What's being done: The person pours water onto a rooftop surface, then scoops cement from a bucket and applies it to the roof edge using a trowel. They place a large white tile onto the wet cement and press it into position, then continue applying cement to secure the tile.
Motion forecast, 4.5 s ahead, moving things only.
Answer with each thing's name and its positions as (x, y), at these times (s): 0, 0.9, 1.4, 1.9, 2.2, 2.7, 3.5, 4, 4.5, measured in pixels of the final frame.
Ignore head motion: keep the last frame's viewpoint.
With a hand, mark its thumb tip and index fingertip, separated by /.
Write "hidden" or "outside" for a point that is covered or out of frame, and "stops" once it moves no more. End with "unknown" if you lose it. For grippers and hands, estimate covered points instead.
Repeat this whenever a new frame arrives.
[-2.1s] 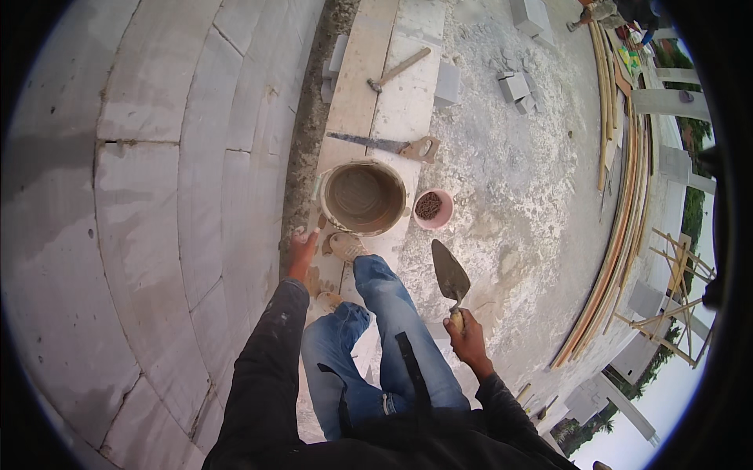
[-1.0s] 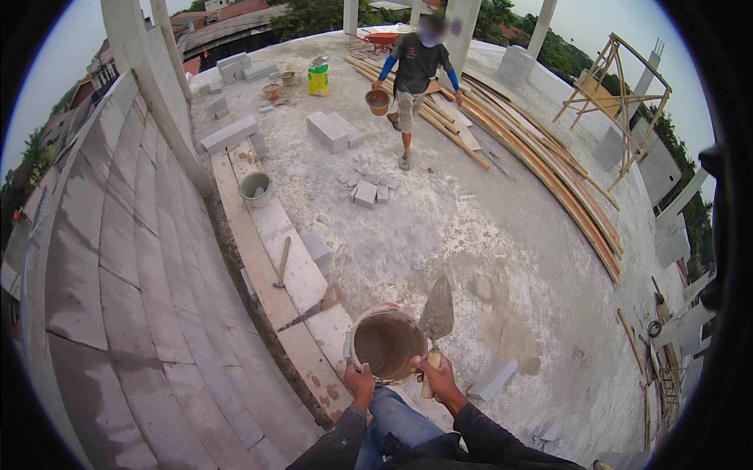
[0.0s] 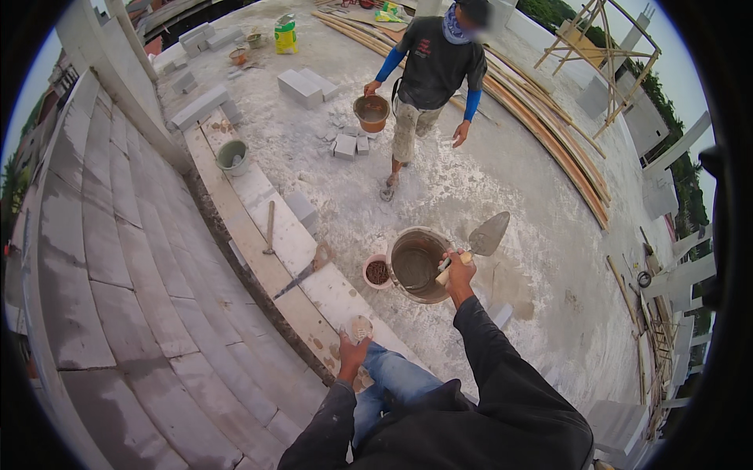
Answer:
pointed masonry trowel: (484, 240) (513, 253) (521, 286) (509, 275) (366, 314) (365, 303) (324, 300) (337, 294) (348, 313)
pale mortar-stained bucket: (421, 264) (454, 259) (458, 282) (455, 269) (455, 269) (455, 269) (455, 269) hidden hidden
orange-brown mortar bucket: (372, 113) (372, 113) (372, 113) (325, 300) (324, 301) (330, 308) (321, 304) (327, 304) (329, 300)
left hand: (373, 336)/(343, 325) (348, 290)/(323, 280) (358, 314)/(335, 304) (324, 310)/(325, 315) (320, 315)/(298, 320) (330, 323)/(329, 332) (311, 317)/(307, 315) (315, 308)/(311, 305) (318, 299)/(315, 295)
right hand: (450, 251)/(457, 250) (482, 255)/(485, 254) (495, 284)/(498, 287) (476, 312)/(485, 312) (386, 331)/(384, 319) (371, 316)/(377, 316) (332, 317)/(332, 317) (358, 309)/(351, 301) (371, 320)/(368, 311)

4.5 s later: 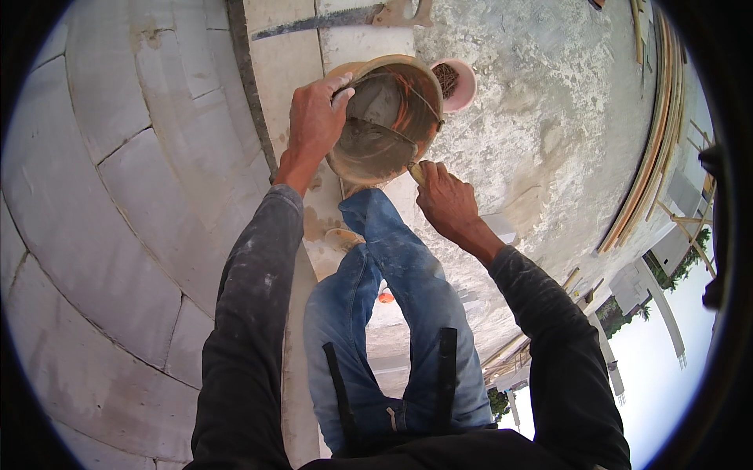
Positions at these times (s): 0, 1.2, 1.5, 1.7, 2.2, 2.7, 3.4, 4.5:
pointed masonry trowel: (386, 143) (354, 117) (355, 135) (352, 126) (378, 136) (419, 184) (373, 140) (420, 163)
orange-brown mortar bucket: (384, 120) (352, 103) stops
left hand: (350, 90)/(349, 76) (302, 283)/(280, 268) (329, 353)/(314, 346) (342, 370)/(329, 363) (325, 366)/(317, 359) (310, 364)/(302, 355) (313, 367)/(307, 359) (299, 375)/(288, 363)
right hand: (418, 188)/(424, 169) (395, 166)/(399, 153) (408, 151)/(406, 143) (380, 151)/(379, 143) (391, 183)/(398, 183) (439, 224)/(448, 212) (414, 167)/(415, 153) (448, 222)/(460, 203)

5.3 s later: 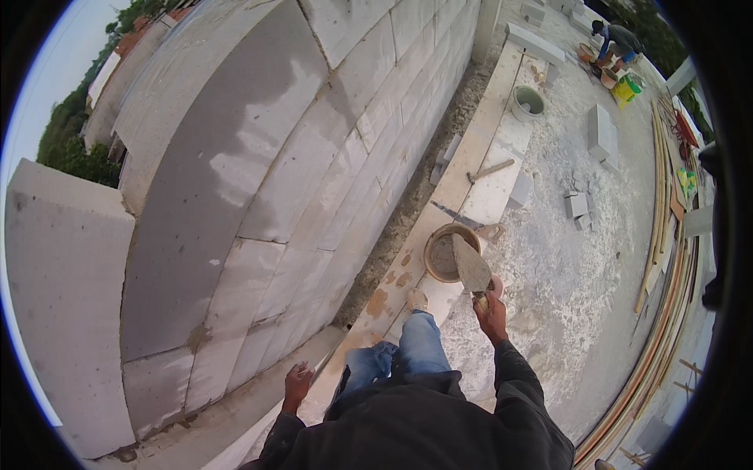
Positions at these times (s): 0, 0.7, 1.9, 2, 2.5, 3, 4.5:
pointed masonry trowel: (473, 269) (175, 401) (122, 412) (118, 407) (117, 409) (124, 390) (201, 389)
left hand: (314, 369)/(307, 362) (282, 435)/(267, 440) (166, 469)/outside (167, 469)/outside (165, 466)/outside (165, 468)/outside outside
right hand: (474, 301)/(482, 296) (227, 426)/(220, 415) (157, 435)/(170, 429) (161, 440)/(172, 432) (159, 440)/(171, 432) (172, 432)/(179, 427) (228, 407)/(237, 400)

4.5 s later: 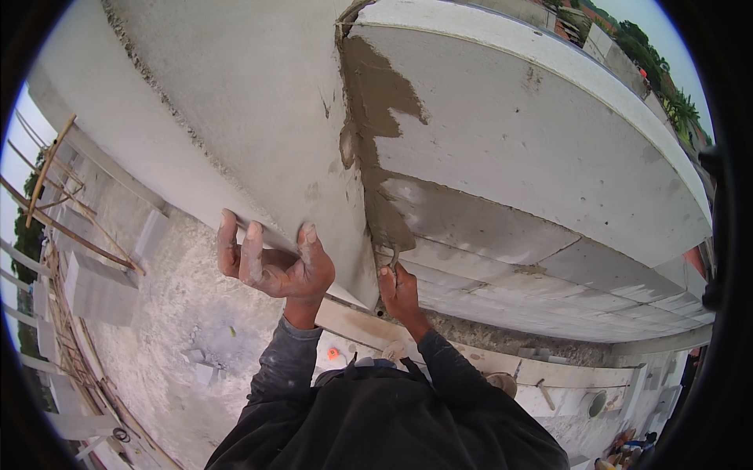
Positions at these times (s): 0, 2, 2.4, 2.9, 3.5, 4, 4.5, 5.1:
pointed masonry trowel: (387, 226) (425, 154) (546, 157) outside (630, 24) (665, 346) (651, 268) (662, 286)
left hand: (305, 220)/(253, 226) (298, 212)/(256, 212) (300, 216)/(260, 217) (318, 218)/(278, 220) (294, 214)/(255, 212) (338, 234)/(295, 221) (574, 359)/(577, 352) (530, 361)/(534, 347)
right hand: (384, 269)/(385, 273) (418, 241)/(429, 236) (516, 289)/(509, 276) (662, 91)/(670, 99) unknown

